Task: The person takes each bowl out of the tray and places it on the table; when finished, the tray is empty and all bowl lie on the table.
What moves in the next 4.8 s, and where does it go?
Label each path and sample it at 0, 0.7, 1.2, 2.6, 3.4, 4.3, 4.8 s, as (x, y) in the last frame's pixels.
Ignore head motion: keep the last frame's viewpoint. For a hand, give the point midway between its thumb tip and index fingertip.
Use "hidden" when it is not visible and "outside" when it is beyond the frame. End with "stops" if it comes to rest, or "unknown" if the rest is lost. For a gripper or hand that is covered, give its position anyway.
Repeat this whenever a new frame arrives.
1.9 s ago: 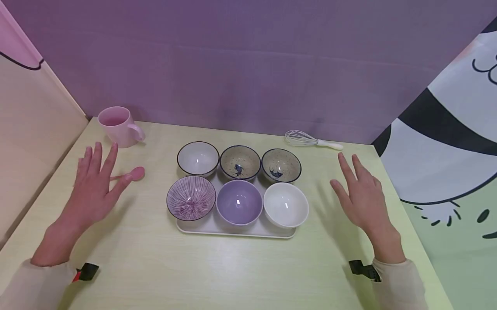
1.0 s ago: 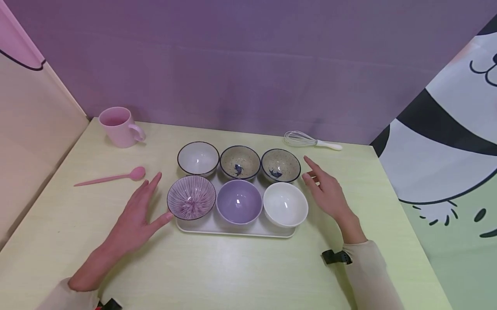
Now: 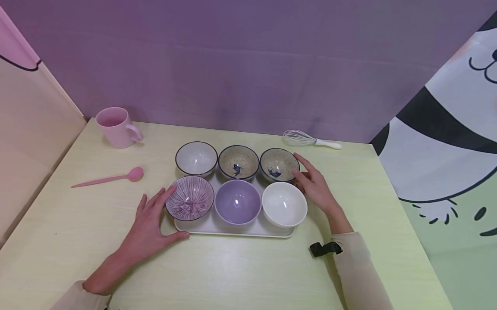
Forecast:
beige bowl with blue fish pattern: (280, 165) (279, 166) (285, 163) (346, 163) (374, 170) (385, 173) (385, 173)
right hand: (302, 162) (302, 163) (308, 160) (369, 165) (396, 175) (407, 180) (406, 178)

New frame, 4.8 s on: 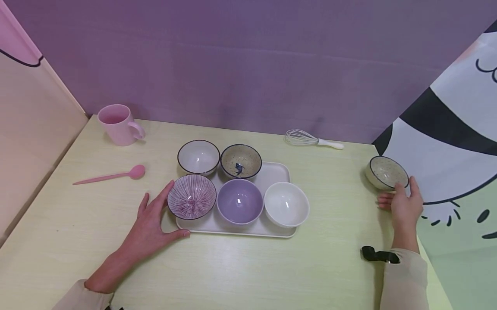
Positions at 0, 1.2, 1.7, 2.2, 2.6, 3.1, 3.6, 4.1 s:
right hand: (408, 179) (383, 175) (359, 182) (336, 190) (318, 197) (310, 199) stops

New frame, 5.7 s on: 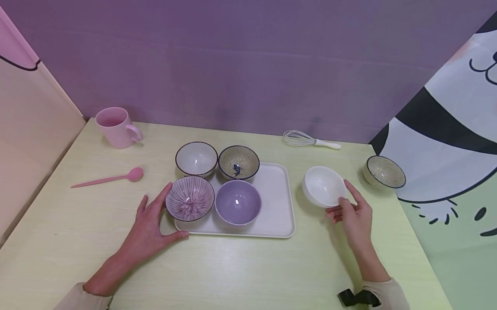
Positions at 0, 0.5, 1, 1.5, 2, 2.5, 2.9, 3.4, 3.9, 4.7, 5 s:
plain white bowl: (325, 187) (336, 185) (343, 182) (347, 177) (348, 173) stops
right hand: (348, 187) (359, 187) (365, 185) (370, 181) (371, 177) (371, 174) (372, 174) (374, 176) (373, 178) (335, 184) (319, 187)

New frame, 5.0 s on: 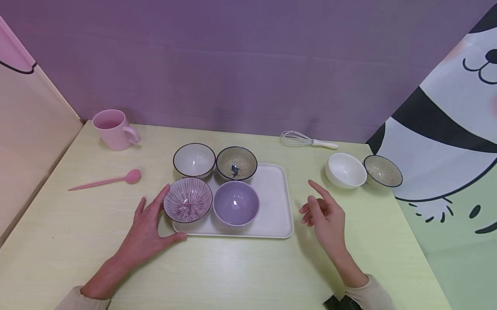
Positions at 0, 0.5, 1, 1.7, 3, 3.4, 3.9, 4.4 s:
plain purple bowl: (236, 204) (236, 204) (236, 204) (236, 204) (241, 202) (250, 200) (267, 195) (284, 190)
right hand: (317, 187) (292, 193) (271, 196) (262, 195) (269, 194) (277, 193) (295, 190) (311, 187)

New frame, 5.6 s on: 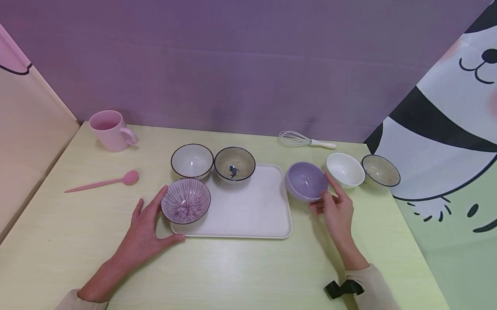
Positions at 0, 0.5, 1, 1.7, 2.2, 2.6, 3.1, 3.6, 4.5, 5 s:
plain purple bowl: (307, 182) (308, 177) (309, 172) stops
right hand: (331, 181) (331, 177) (332, 172) (331, 169) (332, 171) (332, 173) (309, 173) (281, 172) (263, 164) (258, 162)

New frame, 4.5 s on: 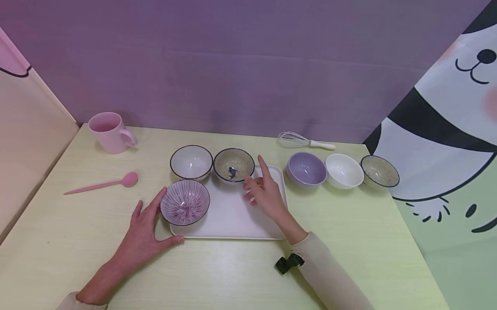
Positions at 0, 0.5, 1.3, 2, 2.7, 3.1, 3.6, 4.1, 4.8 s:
beige bowl with blue fish pattern: (234, 166) (234, 166) (235, 168) (251, 182) (285, 196) (306, 203) (333, 205) (357, 208) (385, 211)
right hand: (262, 165) (257, 163) (260, 166) (277, 178) (310, 192) (331, 199) (357, 202) (380, 207) (408, 212)

